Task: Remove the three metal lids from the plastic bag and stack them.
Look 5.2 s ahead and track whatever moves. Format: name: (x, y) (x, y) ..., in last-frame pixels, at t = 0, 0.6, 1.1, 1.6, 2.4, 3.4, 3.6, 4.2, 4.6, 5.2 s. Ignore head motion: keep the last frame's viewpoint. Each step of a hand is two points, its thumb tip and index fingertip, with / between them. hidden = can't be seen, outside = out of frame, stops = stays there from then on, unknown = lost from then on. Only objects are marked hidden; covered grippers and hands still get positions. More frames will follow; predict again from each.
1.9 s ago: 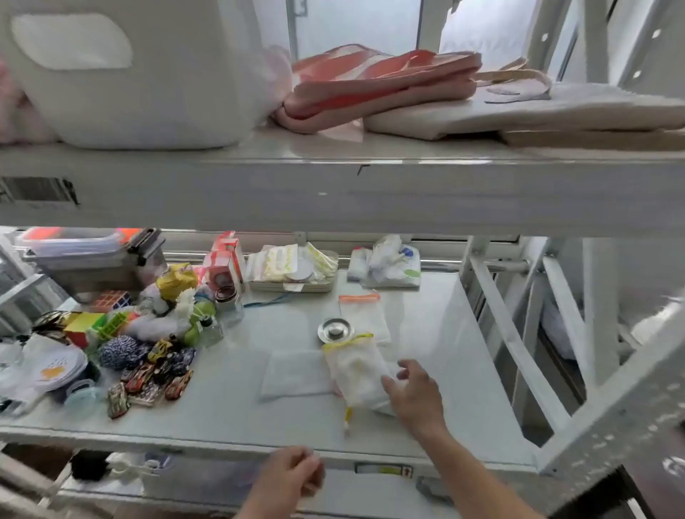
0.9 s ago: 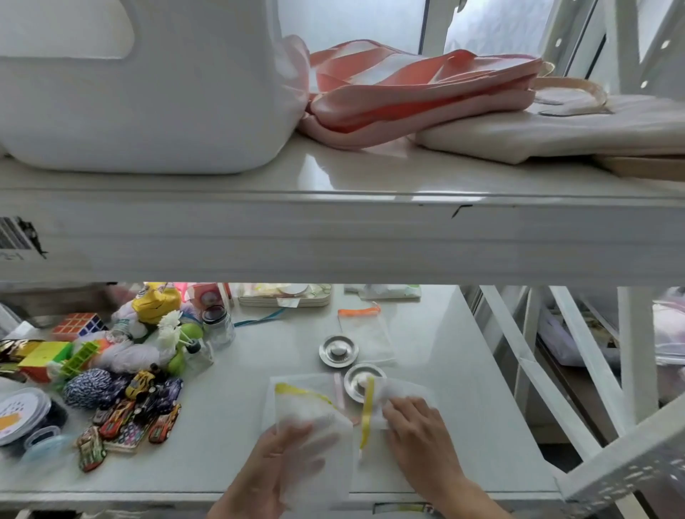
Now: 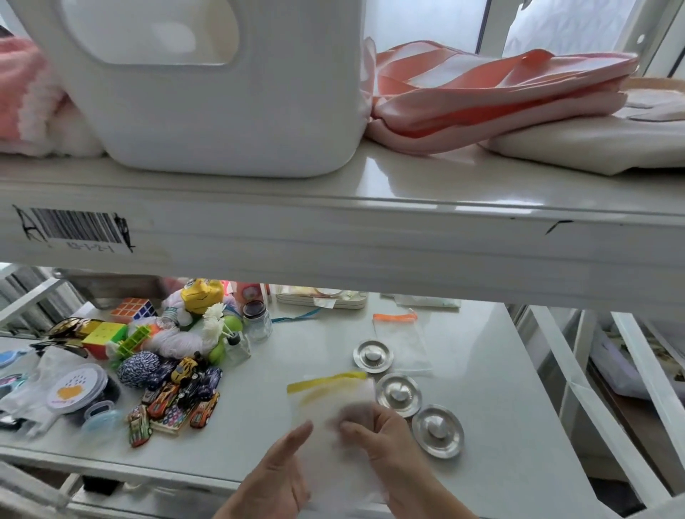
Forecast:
small metal lid: (372, 356) (372, 356) (372, 356) (372, 356) (372, 356) (372, 356) (372, 356) (372, 356) (370, 354) (306, 413)
medium metal lid: (397, 395) (397, 395) (397, 395) (397, 395) (397, 395) (391, 390) (397, 392) (323, 431) (305, 443) (316, 424)
large metal lid: (438, 431) (438, 431) (438, 431) (438, 431) (438, 431) (343, 439) (331, 443) (321, 446) (304, 451) (319, 431)
plastic bag with yellow zip: (334, 441) (296, 456) (271, 436) (276, 406) (343, 455) (343, 460) (331, 460) (322, 460) (311, 462) (290, 411)
plastic bag with yellow zip: (338, 437) (297, 459) (271, 433) (275, 403) (344, 450) (348, 457) (335, 456) (324, 455) (311, 458) (324, 441)
plastic bag with pink zip: (332, 402) (332, 402) (333, 411) (319, 447) (350, 466) hidden hidden hidden hidden hidden
left hand: (330, 451)/(344, 430) (286, 428)/(298, 429) (264, 410)/(293, 408) (275, 381)/(310, 370) (350, 466)/(364, 434) (351, 442)/(352, 427) (335, 444)/(335, 431) (333, 420)/(342, 422) (311, 442)/(318, 428) (292, 393)/(324, 400)
right hand: (339, 438)/(337, 427) (361, 391)/(347, 369) (322, 418)/(342, 406) (334, 436)/(330, 431) (350, 432)/(351, 415) (383, 395)/(383, 390) (393, 391)/(415, 381) (316, 450)/(321, 410) (363, 360)/(383, 334) (300, 450)/(297, 393)

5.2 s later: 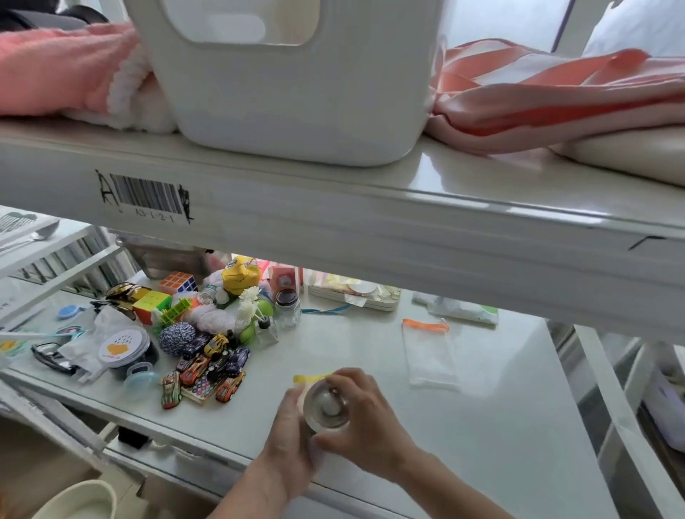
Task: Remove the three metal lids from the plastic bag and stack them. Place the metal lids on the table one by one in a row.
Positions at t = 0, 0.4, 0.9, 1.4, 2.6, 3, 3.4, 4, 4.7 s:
small metal lid: (326, 406) (335, 404) (338, 411) (340, 413) outside (339, 489) (322, 472) (332, 462) (390, 364)
medium metal lid: (335, 419) (343, 410) (345, 416) hidden outside (343, 482) (326, 452) (331, 428) (285, 452)
large metal lid: (337, 426) (347, 416) (349, 421) hidden (350, 509) (353, 465) (340, 430) (337, 411) (296, 433)
plastic bag with yellow zip: (310, 401) (348, 431) (344, 437) (332, 426) outside (350, 493) (324, 467) (322, 439) (290, 465)
plastic bag with yellow zip: (342, 437) (350, 428) (347, 435) hidden outside (354, 483) (327, 461) (323, 433) (292, 459)
plastic bag with orange zip: (430, 353) (430, 353) (415, 356) (342, 417) (466, 513) (354, 512) (323, 484) hidden hidden
left hand: (315, 384)/(345, 396) (341, 395)/(350, 395) (345, 396)/(351, 399) (336, 398)/(362, 412) (314, 518)/(350, 482) (355, 455)/(365, 444) (311, 422)/(349, 433) (327, 420)/(351, 428) (284, 440)/(302, 435)
right hand: (317, 441)/(320, 385) (395, 363)/(416, 349) (403, 356)/(401, 355) (341, 474)/(342, 471) (472, 491)/(458, 468) (362, 456)/(352, 447) (328, 461)/(334, 433) (348, 442)/(351, 438) (408, 376)/(411, 375)

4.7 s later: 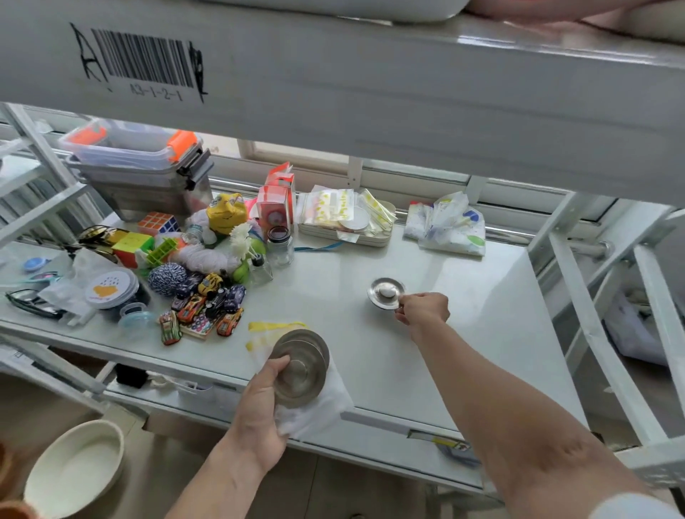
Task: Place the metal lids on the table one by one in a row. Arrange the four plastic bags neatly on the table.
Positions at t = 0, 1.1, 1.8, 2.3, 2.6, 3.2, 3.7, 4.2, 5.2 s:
medium metal lid: (296, 370) (319, 378) (371, 325) stops
large metal lid: (304, 355) (324, 356) (311, 355) (335, 370) (360, 366) (369, 364) stops
plastic bag with yellow zip: (300, 383) (313, 384) (305, 383) (322, 397) (309, 399) (305, 393) (359, 397) (458, 311) (432, 295)
plastic bag with yellow zip: (302, 378) (315, 379) (306, 378) (324, 391) (311, 393) (307, 387) (362, 388) (338, 383) (309, 384)
left hand: (293, 362)/(308, 358) (301, 348)/(332, 363) (291, 354)/(306, 357) (312, 366)/(324, 366) (290, 371)/(304, 370) (285, 364)/(299, 359) (325, 349)/(346, 353) (314, 348)/(329, 346) (280, 351)/(297, 346)
right hand: (403, 303)/(405, 303) (340, 377)/(340, 375) (384, 334)/(389, 336) (357, 378)/(359, 377) (380, 385)/(380, 385) (391, 371)/(393, 381) (392, 374)/(405, 370) (467, 303)/(470, 288) (461, 295)/(460, 282)

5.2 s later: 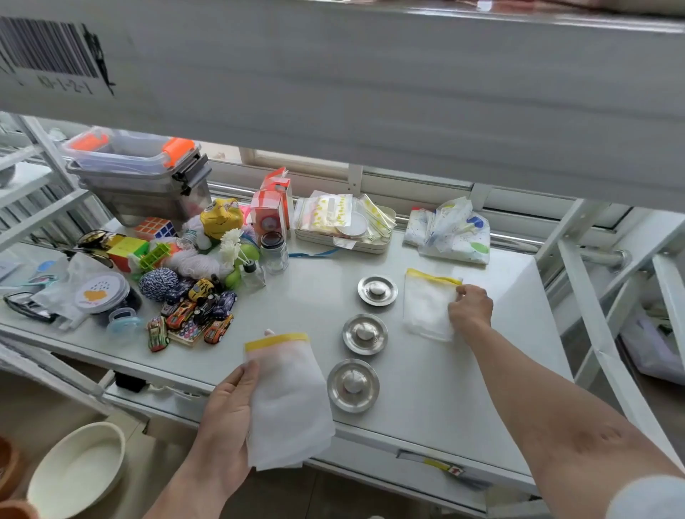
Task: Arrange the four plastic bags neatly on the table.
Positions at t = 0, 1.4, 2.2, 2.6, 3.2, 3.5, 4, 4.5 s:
plastic bag with yellow zip: (288, 398) (514, 341) (501, 317) stops
plastic bag with pink zip: (292, 407) (351, 447) (375, 449) (373, 446) (361, 440) (364, 437) (382, 436) (439, 428)
plastic bag with orange zip: hidden (348, 432) (370, 434) (369, 430) (357, 424) (361, 421) (380, 421) (354, 430)
left hand: (259, 362)/(278, 357) (338, 404)/(336, 383) (357, 408)/(348, 385) (358, 401)/(350, 378) (347, 397)/(341, 376) (349, 393)/(341, 372) (372, 392)/(360, 370) (357, 395)/(343, 370)
right hand: (460, 305)/(461, 292) (527, 322)/(526, 326) (519, 324)/(532, 319) (520, 333)/(521, 333) (521, 327)/(530, 313) (518, 330)/(530, 317) (474, 342)/(470, 352) (450, 410)/(451, 406)

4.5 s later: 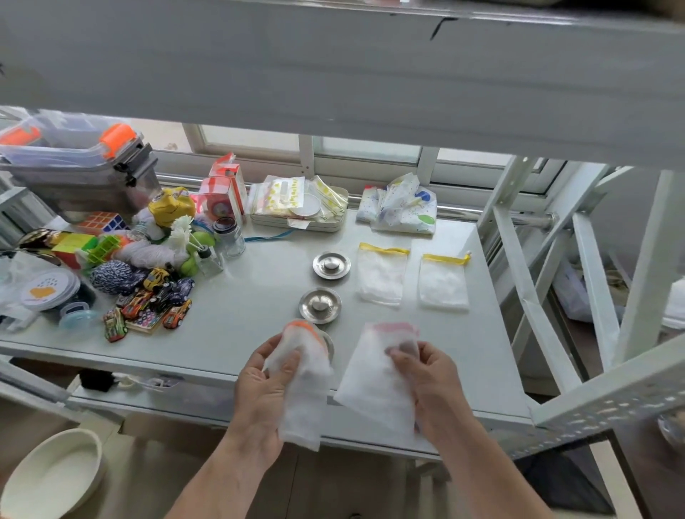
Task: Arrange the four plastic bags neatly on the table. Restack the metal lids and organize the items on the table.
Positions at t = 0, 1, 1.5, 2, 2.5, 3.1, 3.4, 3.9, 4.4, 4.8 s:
large metal lid: (325, 345) (325, 345) (325, 345) (325, 345) (325, 345) (325, 345) (325, 345) (306, 348) (303, 344) (305, 342)
plastic bag with pink zip: (380, 375) (381, 346) stops
plastic bag with orange zip: (303, 383) (333, 388) (460, 350) (459, 357) (455, 356) stops
left hand: (302, 352)/(293, 334) (337, 360)/(326, 328) (440, 347)/(440, 325) (439, 381)/(440, 368) (408, 329)/(409, 314) (366, 303)/(374, 290) (325, 293)/(333, 280) (313, 327)/(317, 302) (329, 275)/(329, 284) (331, 283)/(340, 271)
right hand: (390, 358)/(390, 355) (410, 337)/(421, 341) (473, 344)/(493, 316) (483, 359)/(486, 330) (476, 321)/(485, 311) (467, 298)/(462, 289) (428, 324)/(424, 306) (310, 404)/(307, 372) (305, 405)/(301, 381) (307, 400)/(303, 379)

